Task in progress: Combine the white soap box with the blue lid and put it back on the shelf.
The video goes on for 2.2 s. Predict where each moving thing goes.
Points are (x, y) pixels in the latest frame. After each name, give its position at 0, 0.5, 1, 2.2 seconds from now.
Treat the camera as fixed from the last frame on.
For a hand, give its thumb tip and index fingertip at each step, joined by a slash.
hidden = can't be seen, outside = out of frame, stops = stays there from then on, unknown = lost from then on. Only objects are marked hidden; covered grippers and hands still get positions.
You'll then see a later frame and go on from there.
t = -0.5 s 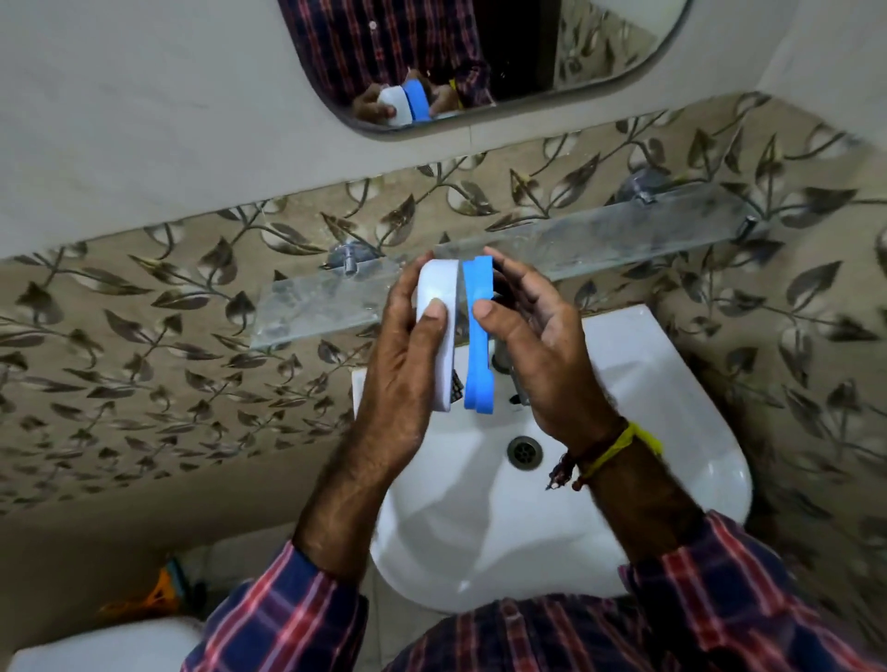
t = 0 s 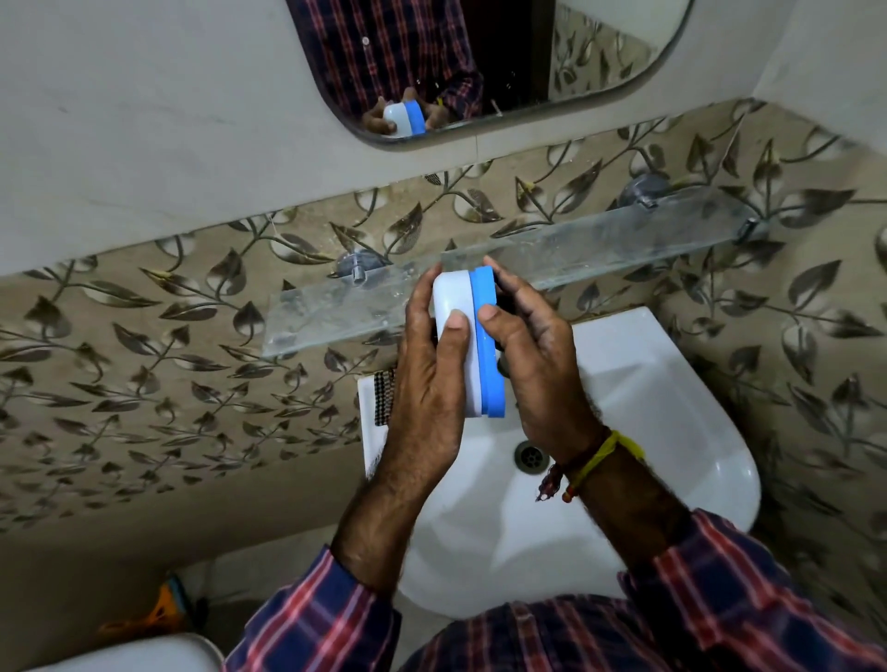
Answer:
white soap box: (457, 341) (465, 348) (461, 361) (503, 244)
blue soap box lid: (488, 342) (491, 350) (482, 378) (513, 275)
left hand: (456, 311)/(435, 261) (458, 323)/(437, 278) (473, 336)/(456, 274) (502, 288)/(434, 207)
right hand: (485, 307)/(489, 264) (486, 322)/(473, 274) (484, 327)/(487, 304) (534, 272)/(551, 224)

